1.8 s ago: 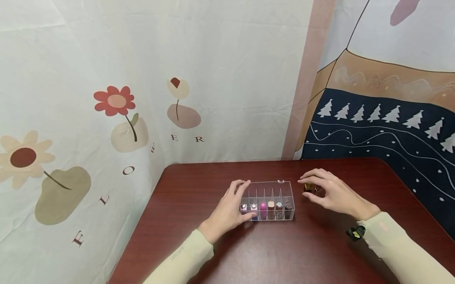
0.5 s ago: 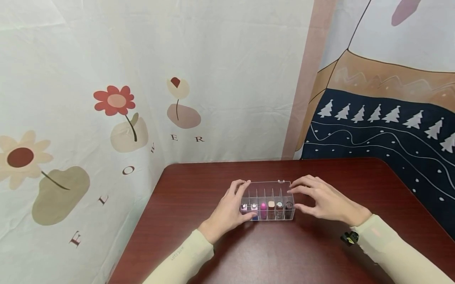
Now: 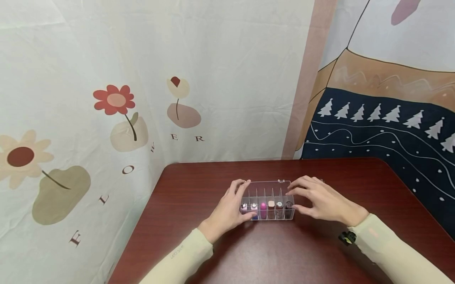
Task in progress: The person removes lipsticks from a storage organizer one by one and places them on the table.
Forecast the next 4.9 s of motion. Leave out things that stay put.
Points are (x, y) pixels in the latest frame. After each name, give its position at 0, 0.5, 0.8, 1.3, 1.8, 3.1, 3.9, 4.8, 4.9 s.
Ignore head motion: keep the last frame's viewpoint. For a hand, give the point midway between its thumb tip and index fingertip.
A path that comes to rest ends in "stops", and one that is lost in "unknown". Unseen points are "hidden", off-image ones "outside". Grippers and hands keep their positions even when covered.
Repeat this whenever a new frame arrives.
black lipstick: (288, 210) (288, 210) (288, 210) (288, 210) (288, 209) (288, 203) (292, 199) (299, 190) (299, 190)
right hand: (286, 202) (284, 204) (283, 204) (282, 206) (282, 206) (282, 198) (289, 195) (296, 185) (297, 184)

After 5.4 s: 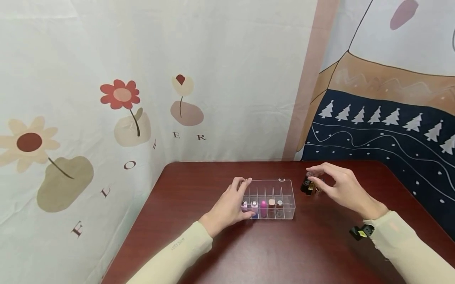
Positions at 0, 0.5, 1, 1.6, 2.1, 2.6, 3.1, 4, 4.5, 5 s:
black lipstick: (306, 183) (319, 179) (330, 175) (335, 175) (334, 179) (332, 183) (331, 187) stops
right hand: (305, 178) (318, 173) (328, 169) (333, 169) (331, 173) (328, 177) (326, 181) (325, 182) (325, 181) (318, 178)

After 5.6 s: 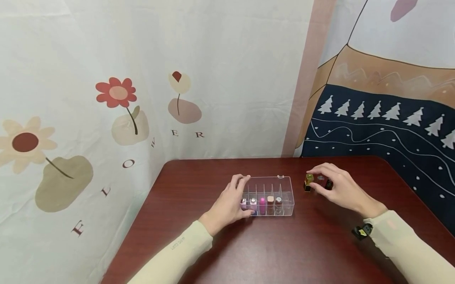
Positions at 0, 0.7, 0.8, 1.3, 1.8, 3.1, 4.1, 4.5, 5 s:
right hand: (305, 181) (293, 186) (291, 187) (284, 191) (278, 198) (272, 203) (273, 203) (274, 201) (276, 197)

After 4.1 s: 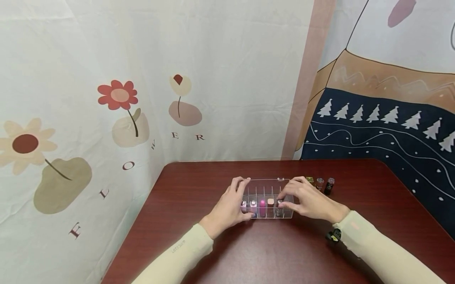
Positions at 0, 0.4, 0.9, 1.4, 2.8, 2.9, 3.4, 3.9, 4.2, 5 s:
clear and silver lipstick: (280, 207) (280, 206) (281, 203) (282, 200) (299, 184) (302, 181) (312, 177) (321, 174) (326, 171) (341, 171)
right hand: (273, 205) (275, 203) (276, 199) (277, 197) (297, 180) (300, 179) (311, 172) (319, 168) (325, 165) (340, 165)

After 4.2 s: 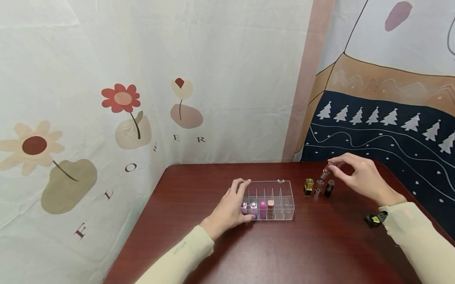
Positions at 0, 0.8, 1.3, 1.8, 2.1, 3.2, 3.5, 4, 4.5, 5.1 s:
clear and silver lipstick: (326, 173) (340, 172) (342, 178) (341, 184) (340, 187) stops
right hand: (325, 167) (340, 167) (341, 173) (338, 178) (337, 181) (335, 183) (335, 180) (333, 175) (326, 173) (306, 179)

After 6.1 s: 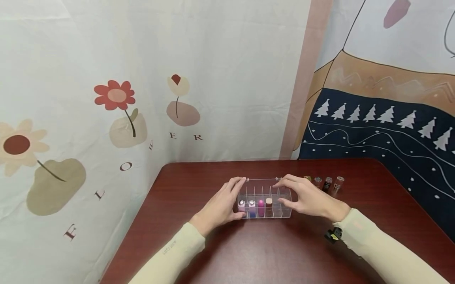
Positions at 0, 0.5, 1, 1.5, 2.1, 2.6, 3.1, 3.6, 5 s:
brown lipstick with rose-gold top: (269, 207) (269, 207) (269, 207) (269, 207) (270, 207) (269, 207) (270, 205) (271, 203) (281, 192)
right hand: (270, 196) (265, 200) (263, 202) (262, 203) (262, 204) (262, 203) (263, 203) (264, 200) (277, 189)

